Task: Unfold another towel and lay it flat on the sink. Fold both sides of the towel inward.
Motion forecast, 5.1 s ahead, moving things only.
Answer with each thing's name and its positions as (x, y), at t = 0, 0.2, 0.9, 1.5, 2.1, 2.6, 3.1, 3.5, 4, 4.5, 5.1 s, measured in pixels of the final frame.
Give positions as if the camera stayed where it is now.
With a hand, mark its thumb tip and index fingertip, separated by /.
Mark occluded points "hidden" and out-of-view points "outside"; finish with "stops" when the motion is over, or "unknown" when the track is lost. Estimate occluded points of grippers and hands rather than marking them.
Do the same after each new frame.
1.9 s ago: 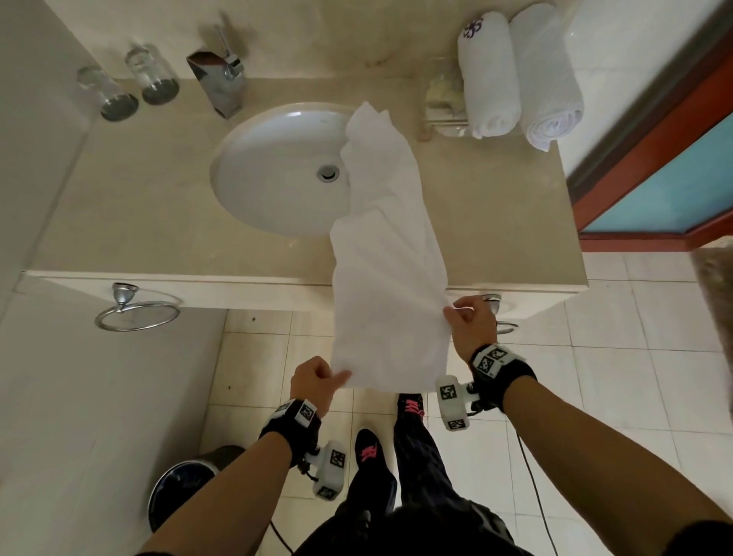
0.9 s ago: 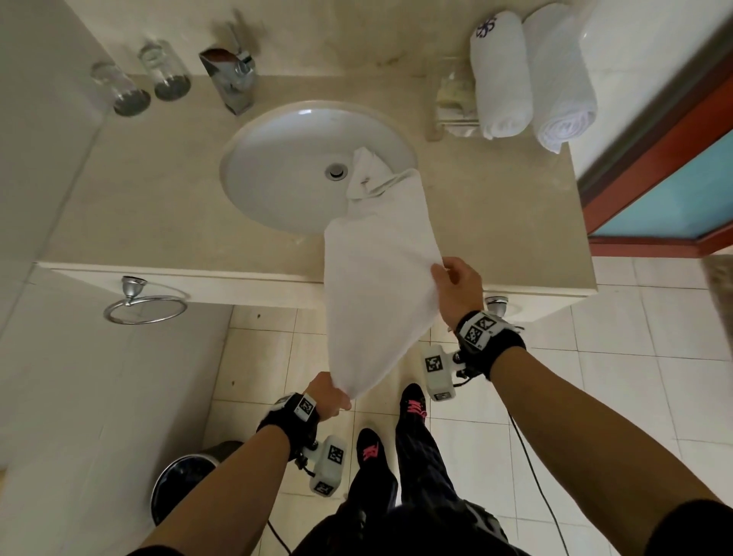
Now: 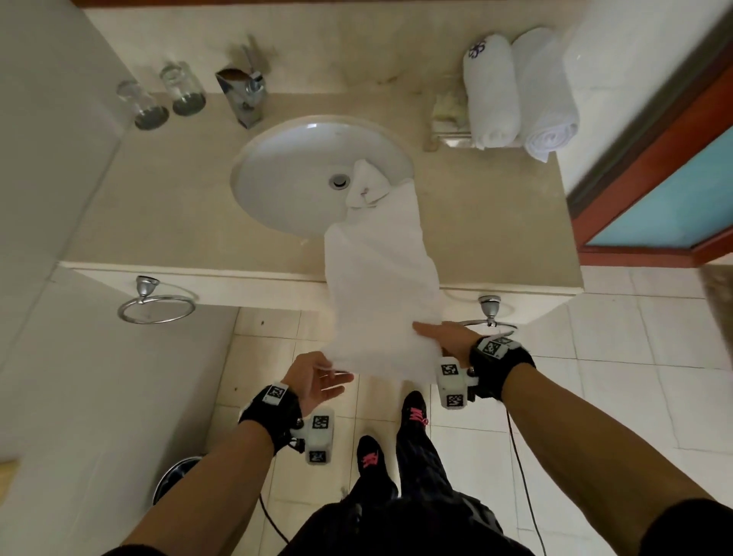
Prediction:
white towel with red emblem: (381, 273) (379, 265) (375, 254) (372, 262) (375, 250) (385, 207) outside outside (402, 171) (387, 131) (387, 179)
left hand: (330, 370)/(333, 365) (327, 346)/(329, 345) (325, 328)/(324, 313) (322, 330)/(324, 329) (329, 276)/(329, 277) (334, 145)/(339, 156) outside outside (352, 206)/(352, 215) (331, 113)/(337, 120) (349, 242)/(348, 246)
right hand: (413, 326)/(412, 334) (422, 319)/(427, 321) (441, 323)/(416, 314) (418, 337)/(408, 324) (431, 268)/(426, 272) (438, 157)/(437, 171) outside outside (442, 211)/(446, 218) (442, 111)/(444, 109) (433, 240)/(444, 249)

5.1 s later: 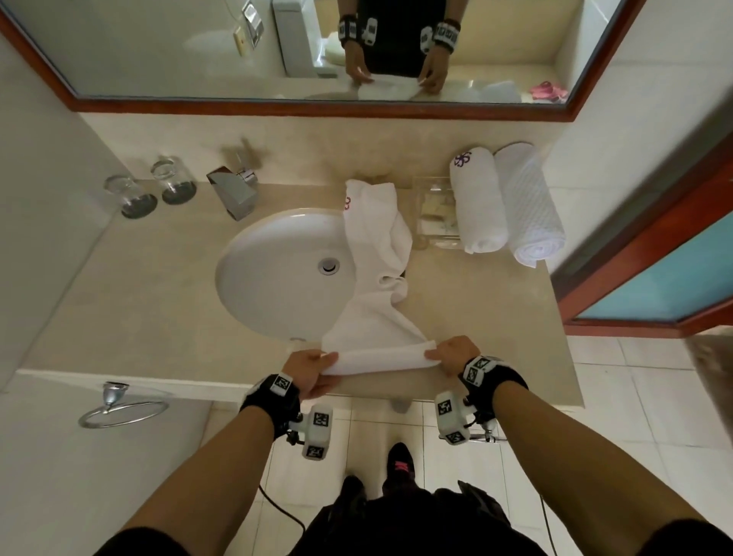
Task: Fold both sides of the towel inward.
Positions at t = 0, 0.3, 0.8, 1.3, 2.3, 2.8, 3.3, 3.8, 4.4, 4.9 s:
white towel with red emblem: (377, 287) (376, 290) (375, 292) (375, 289) (376, 290) (377, 290) (375, 291) (377, 309) (372, 321) (368, 323)
left hand: (337, 355)/(336, 357) (336, 369)/(325, 368) (335, 378)/(351, 374) (359, 377)/(357, 376) (374, 391)/(375, 376) (367, 374)/(369, 369) (357, 393)/(371, 372) (376, 404)/(378, 377) (373, 399)/(374, 385) (367, 403)/(364, 397)
right hand: (425, 351)/(437, 357) (420, 367)/(433, 365) (420, 372)/(417, 351) (394, 380)/(397, 375) (391, 385)/(388, 380) (396, 382)/(388, 375) (391, 382)/(391, 376) (390, 390)/(395, 386) (393, 395)/(393, 394) (388, 397)/(384, 388)

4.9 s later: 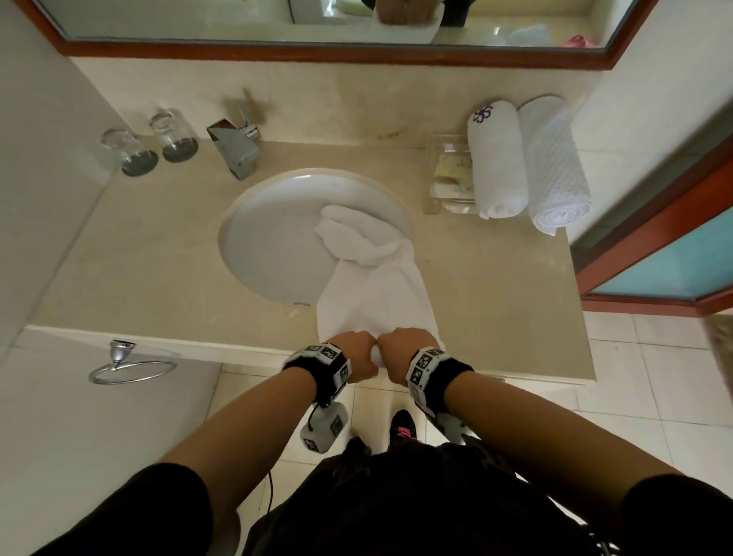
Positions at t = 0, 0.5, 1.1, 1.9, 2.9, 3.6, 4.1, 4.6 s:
white towel with red emblem: (374, 289) (370, 288) (370, 288) (356, 301) (351, 304) (349, 314) (349, 311) (354, 310)
left hand: (371, 369)/(368, 363) (366, 356)/(368, 349) (366, 340)/(365, 334) (351, 369)/(357, 345) (355, 363)/(358, 332) (351, 378)/(352, 360) (351, 359)/(352, 334) (365, 369)/(358, 328)
right hand: (393, 364)/(388, 355) (391, 353)/(382, 335) (391, 333)/(377, 309) (380, 343)/(375, 327) (384, 348)/(364, 312) (380, 363)/(363, 330) (382, 360)/(366, 328) (390, 358)/(386, 345)

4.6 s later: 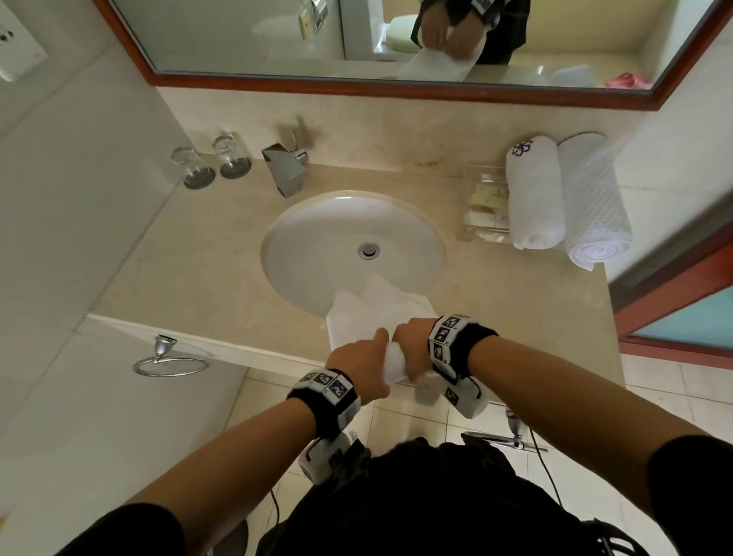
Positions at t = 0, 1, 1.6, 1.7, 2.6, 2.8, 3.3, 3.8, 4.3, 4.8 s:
white towel with red emblem: (381, 327) (380, 297) (463, 74) (487, 45) (443, 308) (438, 309) (433, 319) (428, 325) (438, 332) (440, 335)
left hand: (388, 386)/(385, 345) (366, 316)/(367, 291) (429, 35)/outside (453, 22)/outside (428, 356)/(429, 332) (428, 361)/(425, 335) (430, 375)/(431, 351) (420, 384)/(426, 357) (424, 380)/(434, 350) (426, 390)/(429, 364)
right hand: (414, 378)/(411, 365) (393, 315)/(390, 281) (510, 35)/outside (535, 26)/outside (456, 355)/(454, 333) (450, 359)/(449, 347) (443, 381)/(439, 340) (438, 386)/(431, 356) (446, 391)/(443, 380) (441, 394)/(441, 363)

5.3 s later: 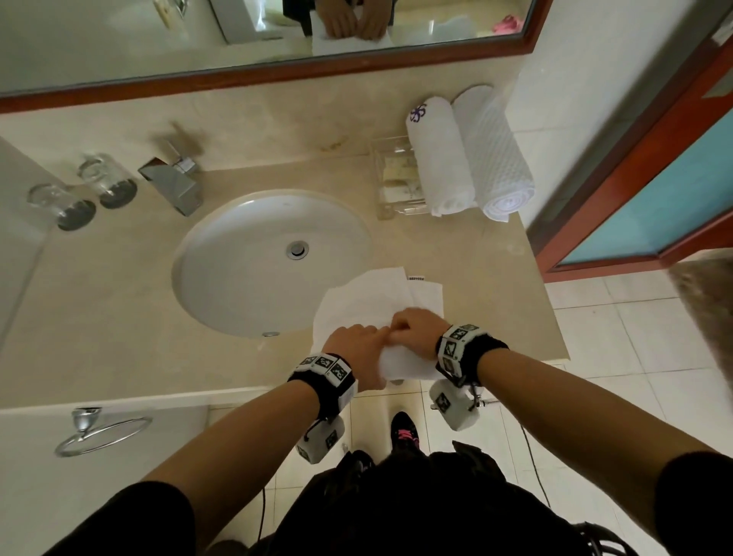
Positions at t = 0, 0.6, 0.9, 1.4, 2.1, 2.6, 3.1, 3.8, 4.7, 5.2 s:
white towel with red emblem: (380, 321) (377, 317) (375, 319) (374, 320) (382, 320) (389, 320) (392, 322) (393, 325) (394, 334) (391, 336)
left hand: (392, 376)/(387, 338) (387, 377)/(384, 334) (378, 385)/(384, 337) (376, 382)/(376, 344) (376, 377)/(383, 337) (376, 381)/(390, 340) (384, 378)/(395, 327) (388, 365)/(387, 331) (378, 367)/(385, 330) (386, 365)/(390, 310)
right hand: (386, 338)/(396, 338) (398, 296)/(403, 289) (392, 300)/(398, 299) (396, 287)/(403, 291) (422, 272)/(417, 286) (432, 290)/(439, 289) (416, 292)/(412, 280) (408, 352)/(404, 343) (404, 371)/(402, 343) (404, 361)/(400, 336)

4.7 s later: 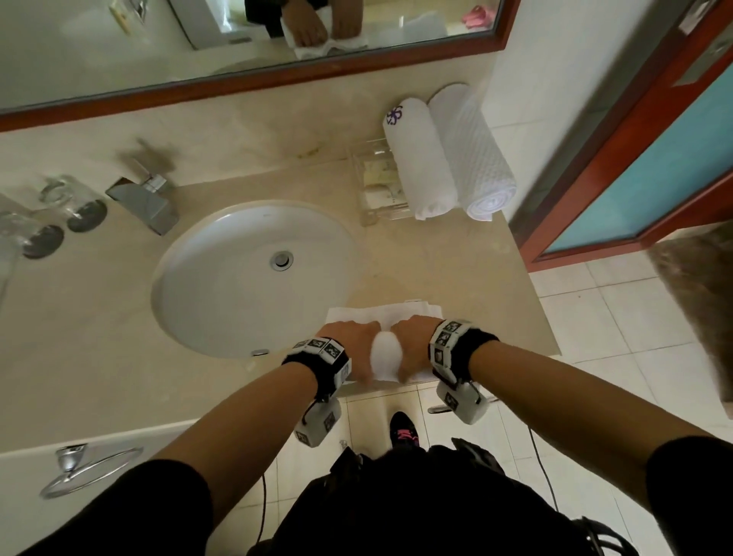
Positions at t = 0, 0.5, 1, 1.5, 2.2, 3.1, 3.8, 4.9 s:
white towel with red emblem: (386, 344) (383, 346) (383, 357) (377, 354) (364, 344) (366, 311) (346, 181) (380, 165)
left hand: (373, 379)/(377, 340) (380, 376)/(380, 320) (377, 387)/(380, 349) (361, 382)/(366, 334) (353, 368)/(333, 327) (360, 274)/(363, 293) (330, 121)/(334, 144) (388, 132)/(349, 136)
right hand: (399, 381)/(395, 351) (398, 371)/(393, 345) (402, 378)/(389, 340) (403, 377)/(390, 344) (393, 363)/(384, 323) (380, 356)/(385, 317) (343, 225)/(367, 184) (421, 105)/(426, 104)

